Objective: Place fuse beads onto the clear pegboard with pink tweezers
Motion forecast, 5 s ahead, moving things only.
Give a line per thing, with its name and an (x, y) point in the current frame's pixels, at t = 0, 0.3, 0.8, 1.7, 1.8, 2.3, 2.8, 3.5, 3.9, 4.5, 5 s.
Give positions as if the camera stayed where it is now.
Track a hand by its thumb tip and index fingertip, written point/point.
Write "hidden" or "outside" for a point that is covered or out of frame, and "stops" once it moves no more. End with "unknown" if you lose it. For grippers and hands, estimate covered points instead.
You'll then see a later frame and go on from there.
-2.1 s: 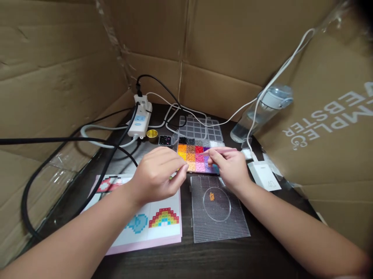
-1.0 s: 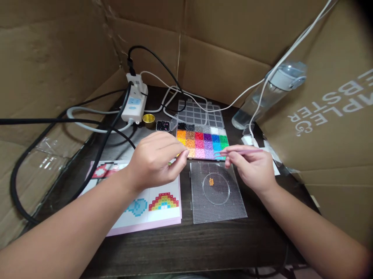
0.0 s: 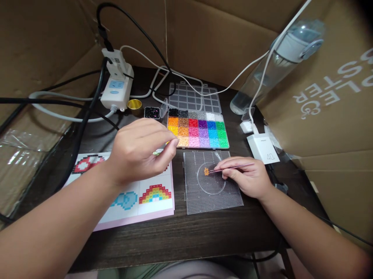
pink tweezers: (231, 167) (231, 168) (230, 139) (216, 124) (229, 141) (231, 166) (230, 166) (234, 159) (210, 122) (203, 122) (228, 143)
right hand: (221, 169)/(217, 171) (221, 169)/(217, 172) (219, 137)/(213, 141) (206, 123)/(203, 129) (216, 141)/(213, 145) (221, 167)/(217, 170) (220, 166)/(217, 169) (226, 158)/(222, 165) (201, 119)/(198, 131) (191, 118)/(191, 127) (215, 143)/(211, 147)

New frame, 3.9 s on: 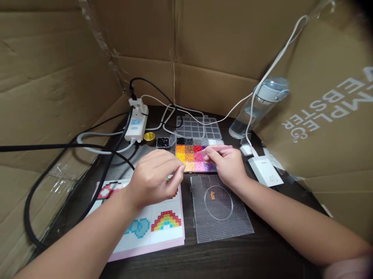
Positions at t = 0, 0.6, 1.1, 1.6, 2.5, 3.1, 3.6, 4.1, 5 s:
pink tweezers: (214, 150) (208, 149) (231, 168) (236, 185) (244, 190) (236, 189) (236, 189) (237, 189) (206, 149)
right hand: (206, 148)/(205, 157) (198, 146)/(198, 153) (220, 168)/(217, 171) (228, 187)/(225, 190) (229, 191)/(231, 189) (227, 192)/(223, 191) (226, 193)/(221, 191) (225, 192)/(222, 191) (197, 149)/(195, 153)

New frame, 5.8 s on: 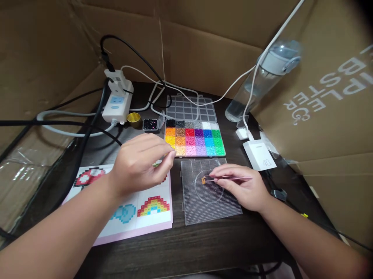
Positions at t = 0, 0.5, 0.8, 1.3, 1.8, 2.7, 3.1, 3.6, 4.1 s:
pink tweezers: (227, 178) (228, 178) (228, 178) (228, 179) (230, 157) (204, 135) (209, 138) (229, 179) (228, 178)
right hand: (218, 181)/(214, 180) (217, 180)/(212, 180) (216, 180)/(211, 180) (216, 181)/(212, 180) (219, 156)/(214, 158) (193, 132)/(192, 138) (201, 137)/(199, 141) (218, 182)/(213, 182) (217, 182)/(212, 181)

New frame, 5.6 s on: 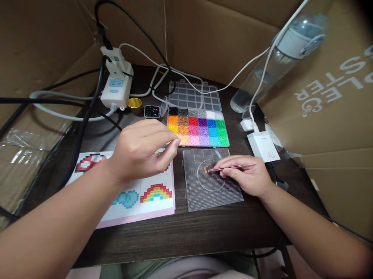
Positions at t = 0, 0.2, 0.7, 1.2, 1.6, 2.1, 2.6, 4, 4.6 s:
pink tweezers: (232, 167) (236, 158) (198, 122) (226, 145) (230, 167) (230, 168) (237, 158) (229, 168) (230, 167)
right hand: (220, 170)/(216, 171) (224, 158)/(220, 159) (187, 123)/(186, 126) (213, 148)/(209, 148) (218, 170)/(213, 169) (217, 170)/(212, 170) (224, 157)/(220, 163) (216, 170)/(211, 170) (216, 170)/(212, 170)

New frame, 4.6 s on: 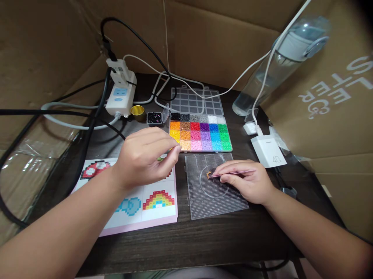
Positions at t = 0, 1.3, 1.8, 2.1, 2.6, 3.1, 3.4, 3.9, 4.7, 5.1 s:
pink tweezers: (233, 174) (228, 152) (232, 173) (231, 173) (232, 172) (232, 171) (232, 171) (234, 144) (233, 151) (235, 170)
right hand: (219, 176)/(215, 177) (215, 154)/(211, 155) (219, 174)/(214, 174) (218, 174)/(214, 175) (218, 174)/(214, 174) (219, 175)/(214, 175) (219, 175)/(214, 176) (220, 143)/(215, 147) (219, 152)/(214, 152) (223, 170)/(218, 171)

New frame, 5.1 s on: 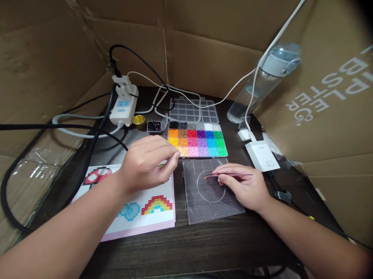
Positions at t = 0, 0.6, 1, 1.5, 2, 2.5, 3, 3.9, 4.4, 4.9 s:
pink tweezers: (230, 174) (232, 173) (233, 175) (231, 177) (231, 177) (230, 177) (229, 179) (214, 131) (198, 131) (231, 163)
right hand: (219, 174)/(214, 175) (221, 171)/(216, 174) (219, 174)/(217, 172) (218, 175)/(217, 171) (218, 175)/(216, 171) (219, 175)/(216, 171) (218, 175)/(216, 171) (203, 131)/(202, 130) (189, 133)/(189, 133) (216, 161)/(215, 161)

